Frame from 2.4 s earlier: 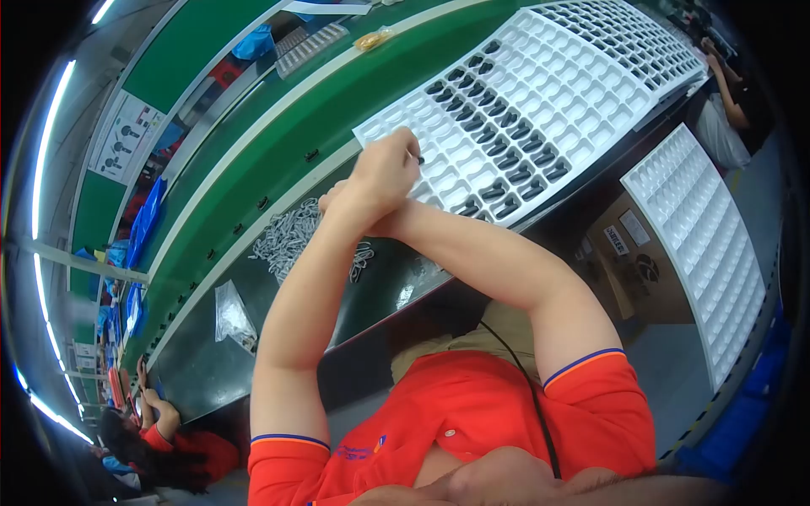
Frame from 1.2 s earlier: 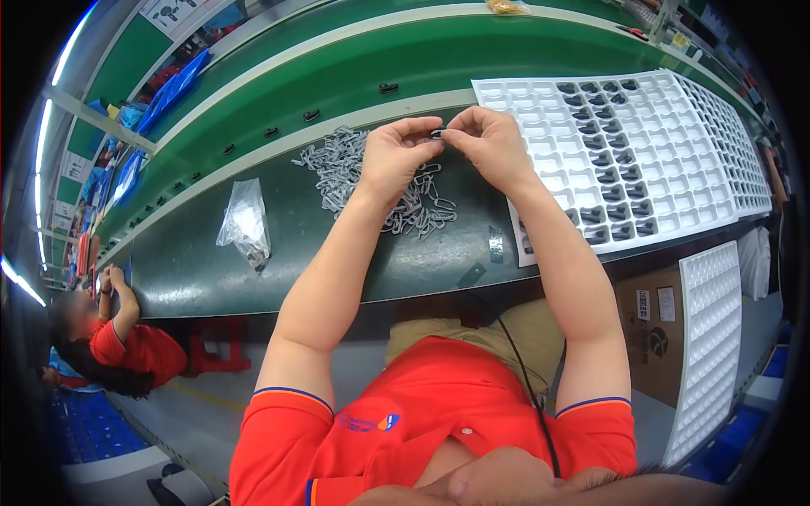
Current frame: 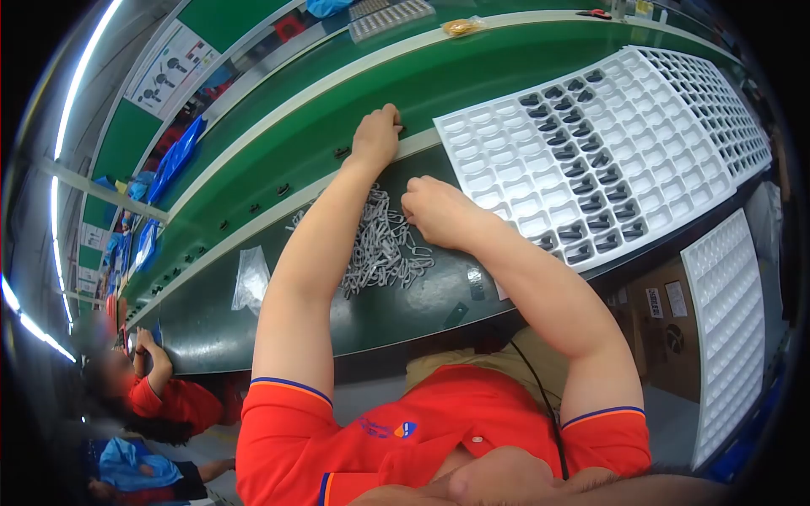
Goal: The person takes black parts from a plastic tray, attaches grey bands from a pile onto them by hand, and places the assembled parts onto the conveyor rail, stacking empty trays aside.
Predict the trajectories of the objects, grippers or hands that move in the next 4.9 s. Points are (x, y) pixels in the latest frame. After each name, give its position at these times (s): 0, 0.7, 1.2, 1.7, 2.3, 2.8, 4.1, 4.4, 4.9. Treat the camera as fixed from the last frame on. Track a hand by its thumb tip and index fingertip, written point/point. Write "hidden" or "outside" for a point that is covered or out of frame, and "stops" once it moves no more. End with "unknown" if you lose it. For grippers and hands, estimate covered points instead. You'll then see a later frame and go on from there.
black plastic part: hidden hidden (470, 167) (391, 179) (397, 187) hidden hidden hidden hidden
black plastic part: (544, 240) (544, 240) (544, 240) (544, 240) (544, 240) (544, 240) (544, 240) (485, 209) (381, 164)
left hand: (399, 125)/(394, 118) (551, 240)/(555, 232) (455, 167)/(465, 154) (390, 189)/(386, 173) (402, 197)/(402, 178) (402, 203)/(410, 187) (548, 218)/(551, 209) (573, 231)/(582, 228) (379, 165)/(379, 155)
right hand: (416, 216)/(413, 215) (417, 189)/(409, 184) (411, 189)/(409, 186) (405, 173)/(409, 174) (406, 184)/(413, 184) (402, 193)/(408, 166) (410, 226)/(405, 209) (408, 215)/(398, 205) (403, 209)/(403, 206)

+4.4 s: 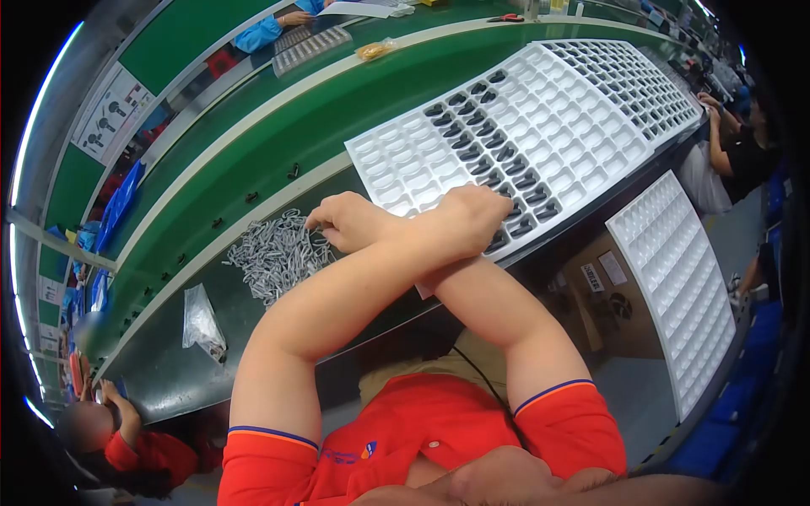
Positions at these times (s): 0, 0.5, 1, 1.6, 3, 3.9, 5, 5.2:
black plastic part: (415, 210) (294, 189) (312, 211) (316, 213) hidden hidden hidden hidden
grey band: hidden (307, 228) (312, 210) (314, 217) hidden hidden hidden hidden
left hand: (484, 223)/(493, 218) (292, 191)/(292, 182) (308, 218)/(306, 207) (318, 224)/(312, 207) (357, 147)/(347, 138) (468, 209)/(479, 200) (319, 209)/(318, 195) (310, 211)/(315, 196)
right hand: (325, 234)/(315, 226) (319, 228)/(318, 226) (319, 207)/(319, 204) (321, 212)/(326, 209) (337, 243)/(335, 239) (318, 222)/(321, 220) (324, 200)/(330, 199) (316, 199)/(318, 192)

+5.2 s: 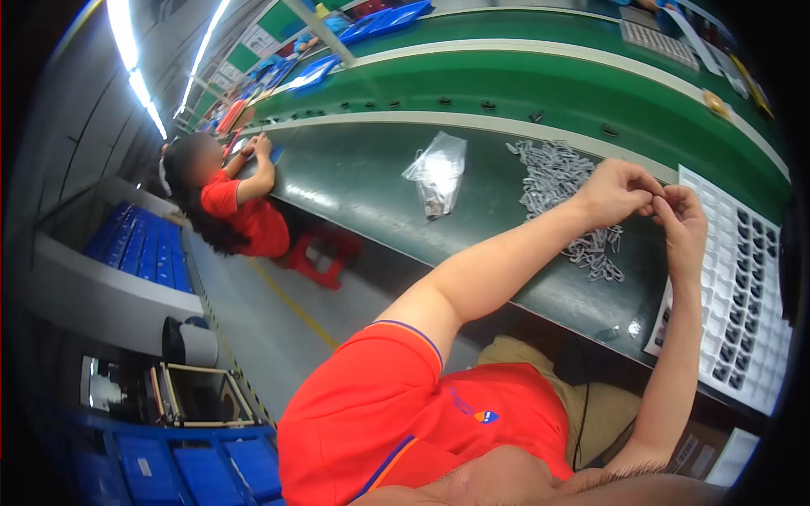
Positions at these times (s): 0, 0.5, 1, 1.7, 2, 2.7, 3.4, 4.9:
black plastic part: hidden hidden hidden hidden (680, 332) (660, 260) (627, 191) (645, 155)
left hand: (650, 201)/(662, 194) (657, 210)/(659, 201) (658, 162)/(655, 151) (657, 272)/(660, 262) (660, 350)/(667, 348) (641, 265)/(654, 266) (620, 200)/(625, 183) (644, 154)/(643, 143)
right hand: (656, 195)/(659, 190) (659, 201)/(671, 185) (631, 247)/(626, 240) (634, 234)/(634, 231) (657, 234)/(655, 223) (626, 239)/(624, 231) (635, 198)/(635, 197) (633, 234)/(633, 232)

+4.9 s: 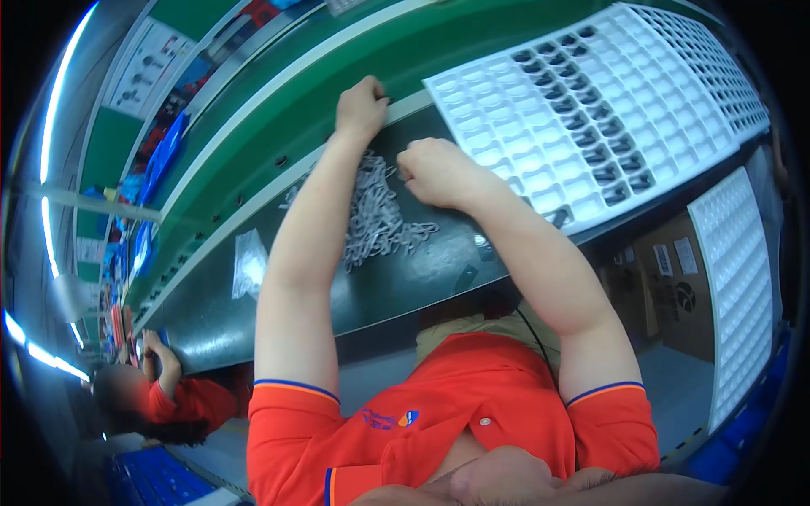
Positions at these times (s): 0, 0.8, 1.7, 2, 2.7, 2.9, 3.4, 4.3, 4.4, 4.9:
black plastic part: (559, 218) (570, 203) (374, 160) (377, 159) (371, 141) (370, 137) hidden hidden hidden hidden
black plastic part: (518, 211) (518, 211) (518, 211) (518, 211) (518, 211) (518, 211) (518, 211) (502, 148) (477, 146) (389, 142)
left hand: (384, 100)/(377, 92) (556, 214)/(559, 202) (377, 171)/(371, 149) (380, 172)/(375, 150) (382, 176)/(387, 155) (371, 148)/(373, 135) (446, 107)/(440, 99) (491, 160)/(504, 148) (414, 119)/(420, 105) (382, 156)/(378, 144)
right hand: (414, 179)/(414, 177) (407, 160)/(401, 160) (382, 154)/(387, 153) (384, 155)/(391, 153) (382, 163)/(385, 148) (391, 158)/(394, 146) (389, 185)/(386, 175) (391, 190)/(390, 180) (398, 159)/(391, 151) (390, 136)/(392, 133)

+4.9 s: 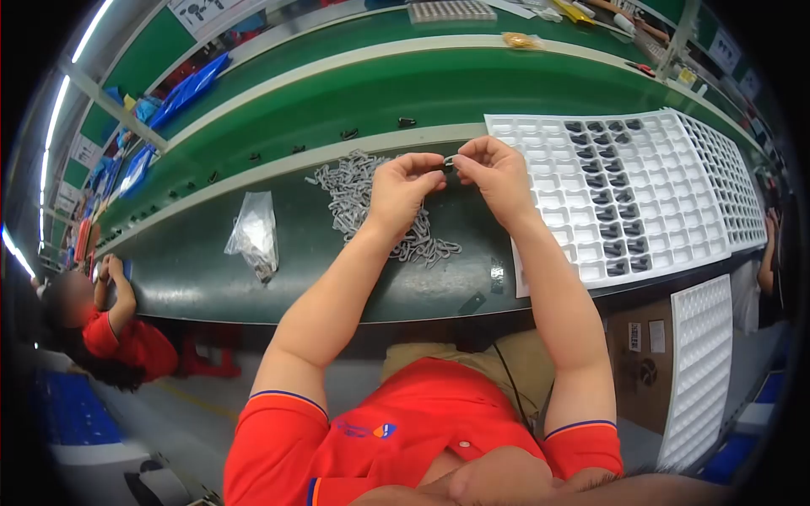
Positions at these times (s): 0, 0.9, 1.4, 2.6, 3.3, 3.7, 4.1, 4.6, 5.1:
black plastic part: (447, 161) (451, 123) (453, 108) hidden hidden hidden hidden hidden hidden
black plastic part: (607, 213) (607, 213) (607, 213) (607, 213) (607, 213) (612, 214) (586, 145) (398, 137) (429, 151)
left hand: (439, 171)/(437, 159) (441, 181)/(452, 167) (448, 109)/(446, 105) (601, 427)/(610, 425) (517, 146)/(511, 133) (618, 214)/(620, 217) (592, 149)/(607, 141) (379, 136)/(382, 127) (419, 157)/(421, 148)
right hand: (456, 156)/(457, 154) (445, 177)/(456, 154) (474, 149)/(489, 139) (481, 171)/(484, 160) (432, 250)/(429, 247) (433, 254)/(442, 239) (450, 246)/(452, 231) (432, 156)/(423, 149) (463, 151)/(459, 152)

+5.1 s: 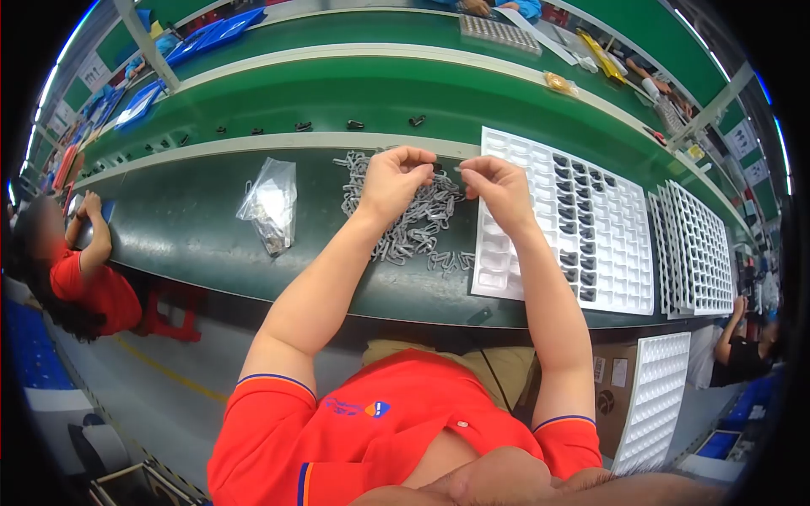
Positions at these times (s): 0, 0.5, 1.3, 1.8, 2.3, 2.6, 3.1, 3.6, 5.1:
black plastic part: (435, 161) (451, 176) (445, 145) (442, 129) hidden hidden hidden hidden hidden
black plastic part: (561, 161) (561, 161) (561, 161) (561, 161) (561, 161) (568, 162) (552, 127) (459, 169) (458, 182)
left hand: (430, 166)/(433, 159) (452, 189)/(453, 168) (450, 191)/(460, 180) (447, 136)/(449, 129) (477, 126)/(479, 114) (568, 159)/(574, 160) (554, 129)/(559, 127) (461, 179)/(462, 165) (461, 181)/(468, 174)
right hand: (466, 171)/(462, 170) (461, 177)/(461, 175) (457, 187)/(464, 172) (454, 226)/(457, 224) (456, 231)/(456, 224) (456, 221)/(447, 208) (467, 213)/(460, 206) (476, 182)/(471, 175) (473, 186)/(473, 181)

